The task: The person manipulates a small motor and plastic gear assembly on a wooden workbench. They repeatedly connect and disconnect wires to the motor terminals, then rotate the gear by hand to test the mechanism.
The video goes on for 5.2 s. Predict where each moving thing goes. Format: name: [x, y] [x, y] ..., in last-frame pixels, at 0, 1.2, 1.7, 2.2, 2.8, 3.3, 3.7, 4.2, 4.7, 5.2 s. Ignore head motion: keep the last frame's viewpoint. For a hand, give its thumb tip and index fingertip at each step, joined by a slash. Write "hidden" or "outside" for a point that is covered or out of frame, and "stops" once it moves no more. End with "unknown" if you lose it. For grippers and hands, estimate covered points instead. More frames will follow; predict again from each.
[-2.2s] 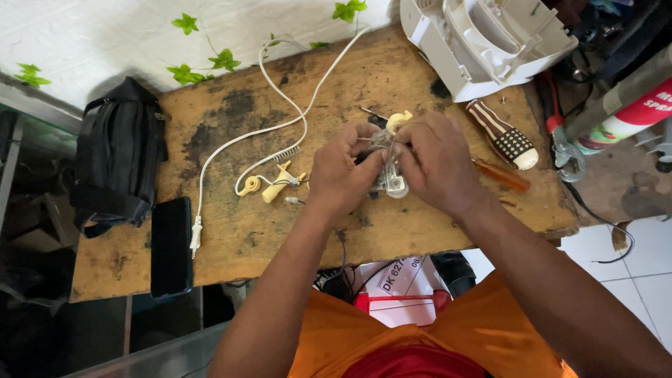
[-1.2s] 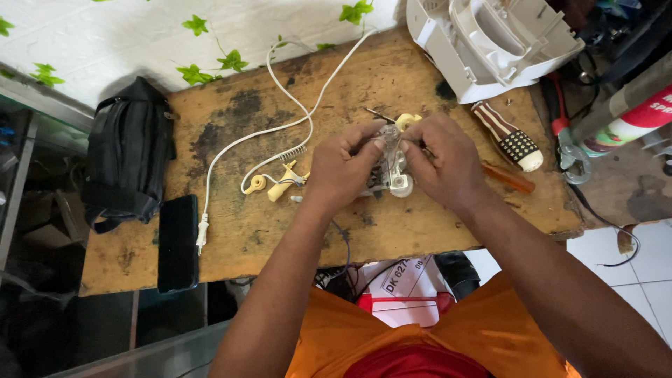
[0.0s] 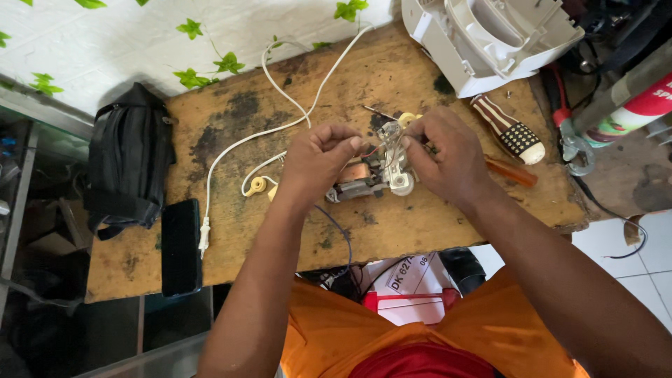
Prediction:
clear plastic switch plate with yellow gear knob: [398, 127] [398, 128] [394, 136] [396, 145] [396, 142] [395, 146] [397, 144] [406, 142] [398, 141] [397, 139]
left hand: [360, 142]/[362, 131] [380, 146]/[378, 131] [385, 143]/[376, 136] [376, 147]/[377, 134] [388, 141]/[385, 129] [390, 143]/[391, 132] [384, 132]/[385, 124] [397, 146]/[401, 126] [389, 144]/[389, 127] [383, 154]/[390, 130]
right hand: [406, 138]/[409, 135] [411, 138]/[407, 134] [399, 148]/[407, 144] [407, 139]/[405, 137] [409, 138]/[403, 133] [406, 145]/[403, 134] [404, 140]/[404, 133] [421, 128]/[419, 124] [409, 141]/[408, 130] [416, 138]/[415, 150]

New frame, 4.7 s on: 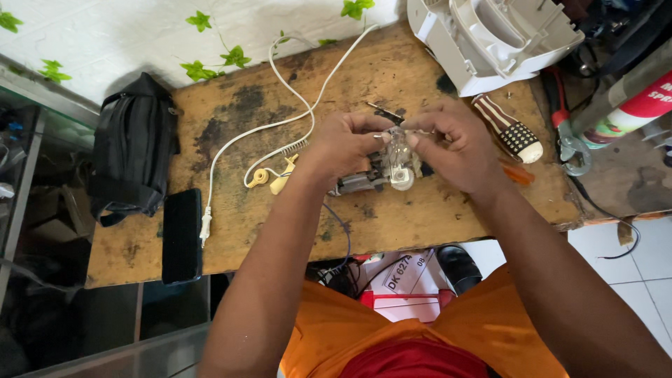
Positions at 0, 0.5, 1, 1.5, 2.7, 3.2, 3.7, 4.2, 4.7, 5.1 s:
clear plastic switch plate with yellow gear knob: [398, 138] [397, 135] [392, 120] [389, 124] [397, 125] [389, 124] stops
left hand: [390, 140]/[390, 124] [383, 150]/[391, 126] [379, 139]/[379, 120] [376, 139]/[373, 118] [382, 142]/[389, 122] [378, 141]/[381, 122] [377, 146]/[382, 128] [374, 147]/[380, 130] stops
right hand: [408, 137]/[408, 126] [416, 134]/[414, 146] [409, 139]/[408, 142] [398, 143]/[397, 148] [404, 140]/[408, 142] [403, 136]/[404, 154] [400, 138]/[401, 140] [405, 137]/[405, 138] stops

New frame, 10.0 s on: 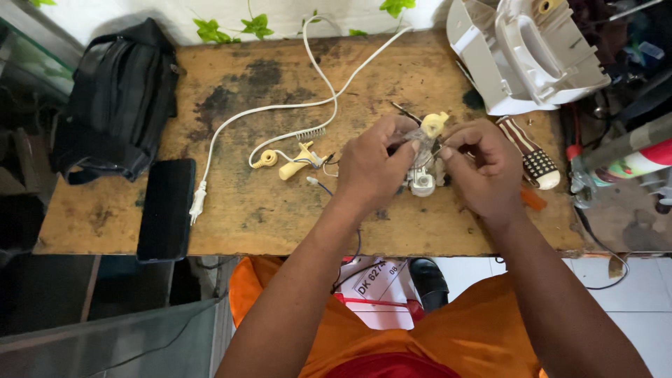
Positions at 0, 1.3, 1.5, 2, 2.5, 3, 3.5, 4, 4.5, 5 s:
left hand: [416, 143]/[416, 125] [425, 159]/[422, 151] [424, 156]/[423, 150] [417, 168]/[423, 157] [421, 156]/[418, 147] [415, 152]/[416, 142] [410, 149]/[413, 136] [365, 152]/[380, 121] [327, 184]/[316, 160] [287, 170]/[299, 160]
right hand: [443, 145]/[450, 144] [439, 162]/[445, 146] [438, 160]/[438, 151] [430, 157]/[428, 147] [434, 163]/[436, 151] [434, 150]/[437, 140] [427, 165]/[433, 154] [409, 194]/[409, 194] [428, 192]/[435, 183] [434, 199]/[438, 190]

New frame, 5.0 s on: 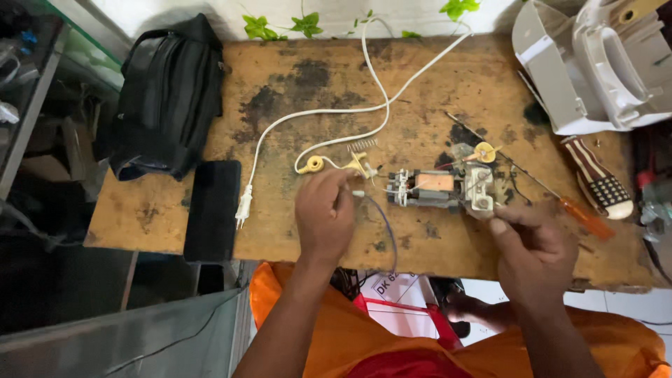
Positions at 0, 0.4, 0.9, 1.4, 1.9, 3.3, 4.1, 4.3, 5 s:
clear plastic switch plate with yellow gear knob: [475, 153] [475, 153] [475, 153] [475, 153] [473, 153] [532, 121] [521, 125] [528, 124] [529, 124]
small motor with copper coil and gearbox: [441, 188] [441, 188] [439, 196] [440, 196] [440, 195] [451, 186] [461, 187] [474, 186] [483, 184]
left hand: [343, 183]/[356, 172] [373, 176]/[376, 153] [393, 172]/[401, 165] [433, 194]/[428, 162] [436, 194]/[431, 164] [439, 196]/[433, 165] [433, 188]/[428, 159] [446, 180]/[439, 151] [446, 129]/[455, 103]
right hand: [495, 222]/[502, 213] [496, 224]/[502, 214] [494, 232]/[502, 210] [545, 179]/[537, 166] [487, 162]/[484, 138] [544, 123]/[554, 121] [528, 134]/[541, 124] [539, 131]/[546, 124] [542, 126]/[553, 126]

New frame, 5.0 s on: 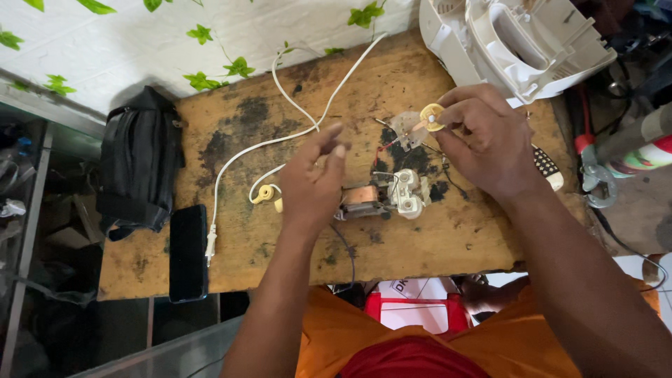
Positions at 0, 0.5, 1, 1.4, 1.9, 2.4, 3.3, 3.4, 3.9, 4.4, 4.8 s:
left hand: [337, 149]/[341, 123] [378, 183]/[377, 162] [384, 179]/[382, 177] [355, 189]/[363, 191] [367, 229]/[372, 224] [379, 242]/[391, 235] [385, 211]/[380, 213] [381, 206]/[368, 231] [390, 214]/[389, 212] [398, 219]/[401, 228] [391, 224]/[398, 228]

